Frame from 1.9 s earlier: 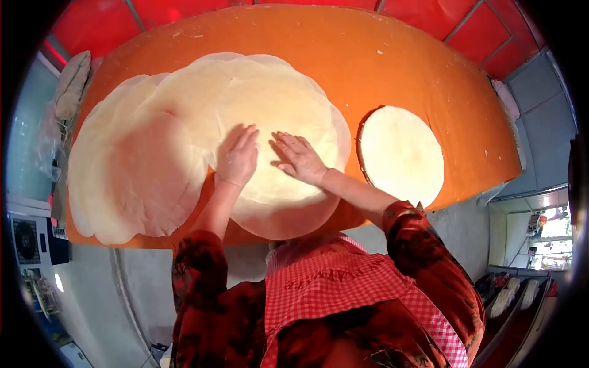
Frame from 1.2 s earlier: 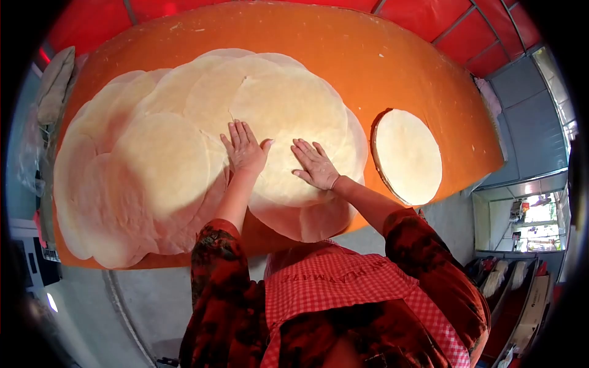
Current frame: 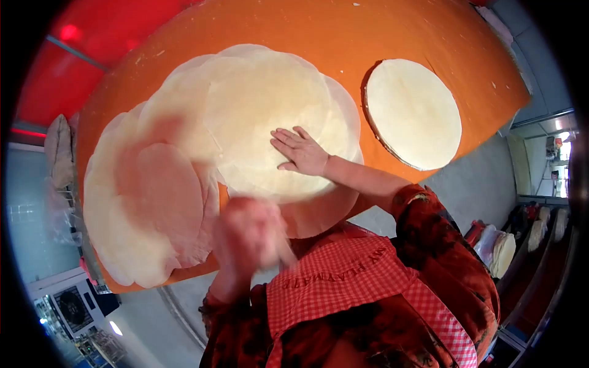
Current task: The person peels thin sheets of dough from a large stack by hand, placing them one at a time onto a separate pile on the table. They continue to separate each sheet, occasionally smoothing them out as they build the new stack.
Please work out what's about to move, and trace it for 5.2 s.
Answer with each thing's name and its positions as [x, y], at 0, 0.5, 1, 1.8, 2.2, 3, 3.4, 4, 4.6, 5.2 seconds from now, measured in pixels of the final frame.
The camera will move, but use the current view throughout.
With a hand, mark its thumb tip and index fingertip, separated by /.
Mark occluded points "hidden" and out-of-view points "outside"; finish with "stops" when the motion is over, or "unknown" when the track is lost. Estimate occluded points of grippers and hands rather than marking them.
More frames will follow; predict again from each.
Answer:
stack of thin round dough sheets: [273, 126] [258, 99] [218, 105] [159, 192] [160, 202] [165, 201] [110, 140] [213, 105] [213, 111] [215, 98]
small torn strip of dough: [286, 253] outside outside outside outside outside outside outside hidden hidden
left hand: [261, 208]/[253, 210] [205, 255]/[199, 251] [188, 230]/[178, 224] [161, 262]/[157, 261] [161, 264]/[158, 260] [153, 258]/[157, 253] [149, 221]/[155, 214] [187, 171]/[187, 167] [185, 169]/[186, 166] [175, 179]/[178, 174]
right hand: [282, 167]/[276, 141] [273, 102]/[264, 94] [215, 139]/[211, 136] [172, 239]/[168, 236] [171, 248]/[159, 241] [177, 256]/[162, 243] [74, 133]/[78, 133] [216, 151]/[207, 145] [209, 165]/[202, 149] [206, 123]/[207, 116]

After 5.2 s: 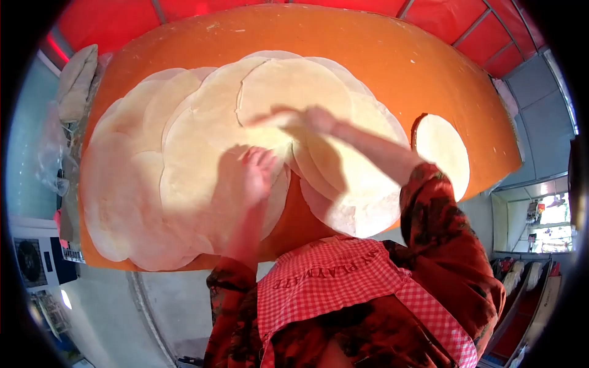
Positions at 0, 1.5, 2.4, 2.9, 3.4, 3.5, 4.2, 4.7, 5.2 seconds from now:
stack of thin round dough sheets: [294, 95] [252, 95] [366, 141] [371, 146] [386, 88] [372, 57] [210, 157] [209, 155] [236, 21]
left hand: [254, 152]/[255, 149] [222, 135]/[228, 133] [322, 172]/[322, 170] [322, 165]/[328, 165] [301, 187]/[300, 182] [276, 188]/[273, 183] [196, 213]/[194, 211] [184, 203]/[192, 199] [223, 155]/[228, 151]
right hand: [299, 112]/[298, 107] [256, 141]/[252, 121] [362, 181]/[360, 172] [353, 197]/[359, 175] [396, 66]/[388, 60] [394, 45]/[384, 40] [241, 193]/[227, 184] [238, 204]/[221, 182] outside

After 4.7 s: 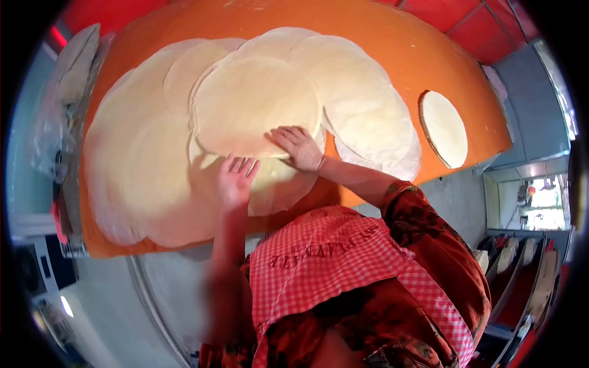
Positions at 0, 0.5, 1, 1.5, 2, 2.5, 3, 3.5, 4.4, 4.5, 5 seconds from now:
stack of thin round dough sheets: [258, 108] outside [346, 65] [347, 66] [341, 22] [291, 59] [292, 52] [291, 60] [270, 48] [257, 77] [251, 94]
left hand: [229, 157]/[236, 154] [274, 107]/[277, 105] [314, 93]/[313, 93] [316, 83]/[320, 88] [275, 96]/[269, 95] [265, 96]/[261, 98] [264, 97]/[263, 99] [267, 98]/[269, 99] [228, 145]/[220, 144] [229, 145]/[221, 143] [222, 147]/[218, 144]
right hand: [283, 159]/[270, 135] outside [348, 98]/[346, 90] [344, 101]/[345, 87] [362, 23]/[360, 23] [299, 95]/[297, 91] [305, 75]/[303, 72] [299, 98]/[293, 86] [288, 76]/[277, 71] [275, 115]/[264, 108] [262, 137]/[258, 130]

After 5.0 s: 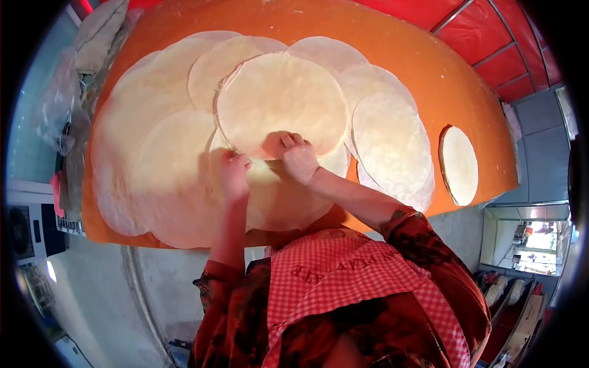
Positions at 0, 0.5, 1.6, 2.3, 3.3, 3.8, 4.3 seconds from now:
stack of thin round dough sheets: [283, 106] [282, 110] [293, 163] [289, 173] [288, 167] [305, 210] [470, 103]
left hand: [244, 155]/[240, 151] [244, 150]/[249, 148] [254, 230]/[247, 225] [259, 227]/[257, 218] [286, 85]/[290, 74] [288, 88]/[292, 82] [276, 102]/[278, 96]
right hand: [287, 153]/[284, 145] [273, 163]/[276, 141] [304, 208]/[304, 204] [285, 224]/[285, 217] [287, 219]/[286, 214] [323, 252]/[323, 247] [513, 130]/[516, 131]

